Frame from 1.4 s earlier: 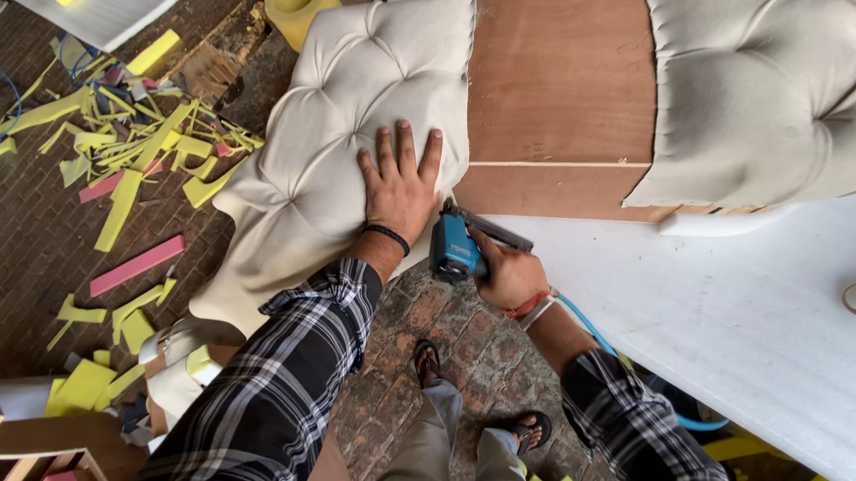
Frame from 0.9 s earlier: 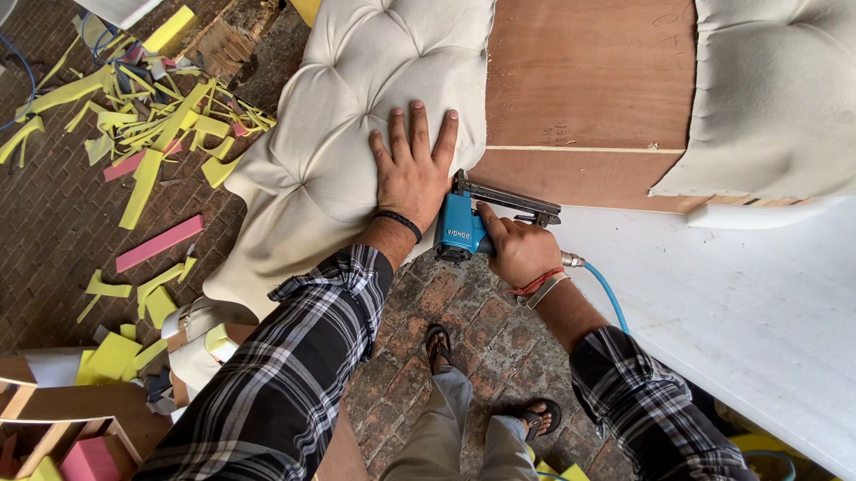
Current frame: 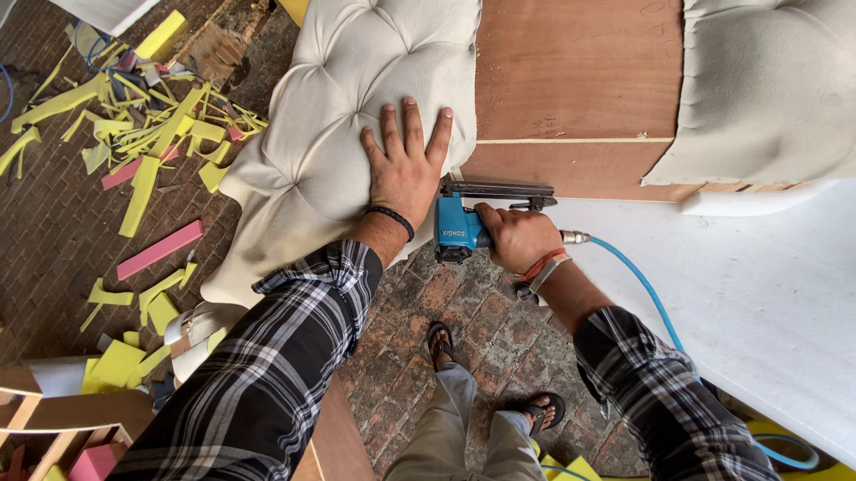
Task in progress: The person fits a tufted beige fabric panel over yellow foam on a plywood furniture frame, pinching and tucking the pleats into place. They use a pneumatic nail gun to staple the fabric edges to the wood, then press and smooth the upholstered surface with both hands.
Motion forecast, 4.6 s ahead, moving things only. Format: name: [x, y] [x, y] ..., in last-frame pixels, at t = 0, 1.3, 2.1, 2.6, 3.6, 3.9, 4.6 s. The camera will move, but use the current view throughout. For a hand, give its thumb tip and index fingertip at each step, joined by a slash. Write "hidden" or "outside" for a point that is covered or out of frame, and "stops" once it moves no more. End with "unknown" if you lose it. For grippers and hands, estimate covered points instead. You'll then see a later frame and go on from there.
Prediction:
blue pneumatic staple gun: [473, 220] [530, 213] [522, 22] [526, 92] [599, 200] [625, 265] [646, 262]
left hand: [432, 156]/[447, 109] [464, 135]/[453, 79] [497, 117]/[500, 70] [504, 121]/[506, 69] [518, 125]/[519, 79] [501, 112]/[508, 84] [445, 100]/[454, 83]
right hand: [495, 244]/[482, 201] [545, 247]/[560, 199] [553, 63]/[575, 61] [556, 136]/[573, 139] [579, 235]/[594, 241] [611, 299]/[641, 276] [629, 297]/[637, 254]

